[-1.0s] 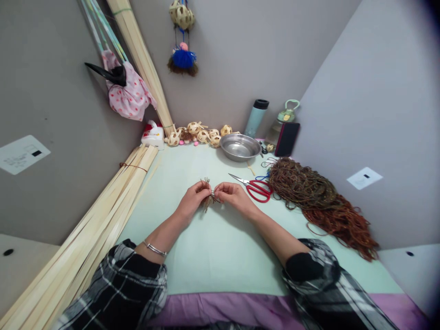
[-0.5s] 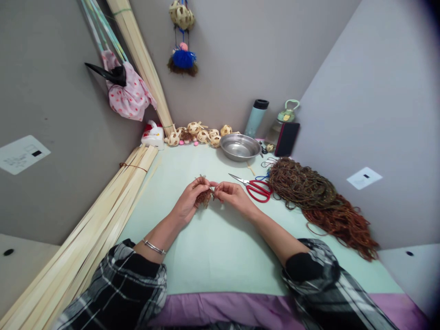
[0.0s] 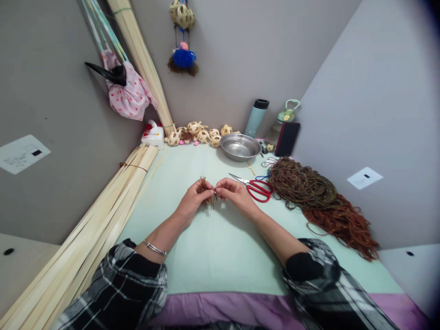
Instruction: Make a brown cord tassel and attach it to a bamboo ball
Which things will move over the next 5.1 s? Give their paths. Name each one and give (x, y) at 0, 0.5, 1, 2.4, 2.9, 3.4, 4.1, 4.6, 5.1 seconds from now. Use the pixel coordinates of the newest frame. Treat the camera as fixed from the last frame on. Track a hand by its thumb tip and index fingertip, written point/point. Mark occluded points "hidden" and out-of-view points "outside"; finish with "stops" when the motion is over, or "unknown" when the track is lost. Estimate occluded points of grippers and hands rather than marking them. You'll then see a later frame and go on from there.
right hand: (216, 190)/(216, 190) (218, 183)/(215, 194) (215, 188)/(221, 198) (215, 194)/(217, 189) (216, 192)/(218, 188) (220, 185)/(221, 185) (217, 187)/(219, 195) (217, 185)/(222, 197) (214, 191)/(217, 193)

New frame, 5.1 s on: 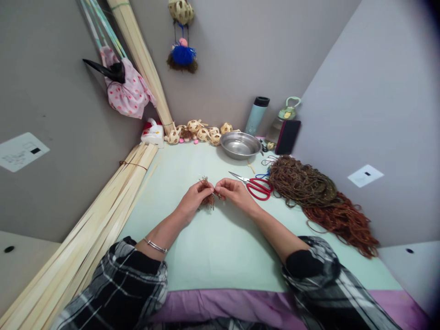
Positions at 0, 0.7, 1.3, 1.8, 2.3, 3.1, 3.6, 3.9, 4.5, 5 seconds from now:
right hand: (214, 188)/(217, 191) (215, 192)/(216, 192) (215, 185)/(223, 198) (215, 187)/(220, 191) (215, 188)/(220, 186) stops

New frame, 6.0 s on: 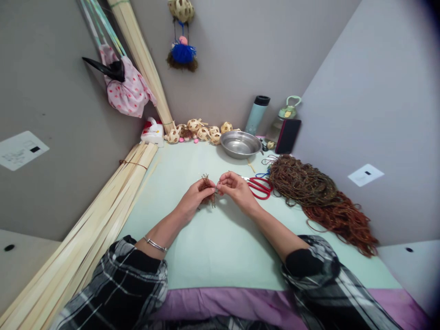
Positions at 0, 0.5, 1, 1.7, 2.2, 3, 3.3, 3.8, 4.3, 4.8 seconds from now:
left hand: (216, 190)/(215, 187) (216, 187)/(214, 190) (215, 184)/(212, 185) (216, 183)/(216, 186) (214, 184)/(211, 183) (215, 182)/(211, 183) (215, 183)/(210, 183) (216, 185)/(213, 185) (210, 181)/(208, 181) (211, 183)/(209, 182)
right hand: (216, 187)/(222, 182) (215, 190)/(220, 183) (215, 190)/(219, 184) (217, 185)/(219, 179) (218, 182)/(219, 184) (214, 189)/(215, 193) (217, 185)/(218, 189) (221, 179)/(222, 184) (214, 195)/(211, 190) (216, 190)/(213, 190)

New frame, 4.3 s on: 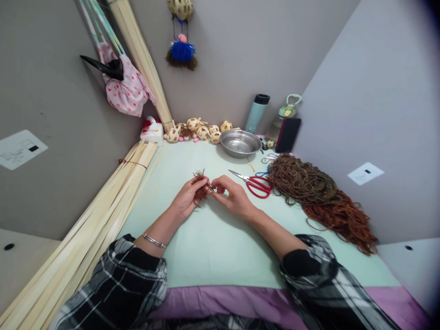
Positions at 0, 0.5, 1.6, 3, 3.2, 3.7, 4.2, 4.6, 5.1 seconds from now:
brown cord tassel: (201, 191) (202, 191) (206, 194) (204, 196) (204, 199) (203, 196) (207, 201) stops
left hand: (210, 180)/(208, 180) (211, 182)/(209, 181) (216, 188)/(213, 186) (209, 175)/(212, 181) (215, 183)/(212, 185) (214, 183)/(210, 183) (218, 188)/(214, 191) (216, 186)/(212, 187) (215, 186)/(212, 187)
right hand: (213, 194)/(210, 189) (216, 189)/(212, 188) (218, 181)/(220, 184) (217, 182)/(220, 185) (216, 183)/(219, 185) (216, 183)/(217, 184) (215, 185)/(224, 194) (217, 184)/(218, 189) (215, 189)/(215, 189)

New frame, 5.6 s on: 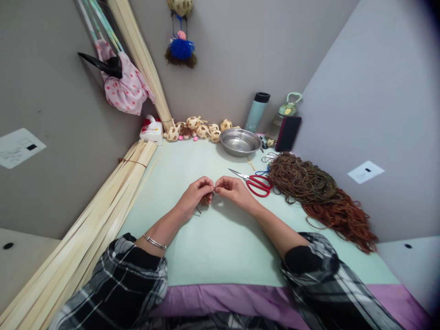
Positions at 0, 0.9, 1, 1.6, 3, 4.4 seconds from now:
right hand: (215, 190)/(216, 189) (218, 185)/(219, 185) (220, 182)/(222, 182) (216, 181)/(218, 189) (217, 182)/(218, 185) (216, 185)/(217, 183)

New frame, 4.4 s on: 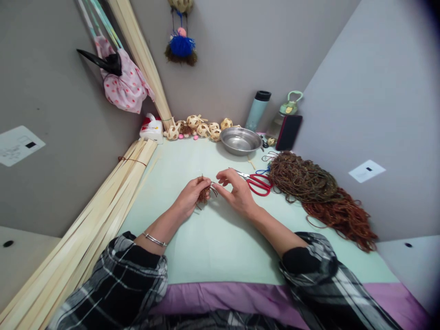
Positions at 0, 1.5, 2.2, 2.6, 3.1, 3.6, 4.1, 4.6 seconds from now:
right hand: (216, 184)/(216, 181) (216, 181)/(216, 188) (216, 184)/(216, 184) (215, 185)/(216, 184) (215, 189)/(216, 188) (216, 188)/(216, 187) (216, 190)/(216, 190) (215, 180)/(220, 191)

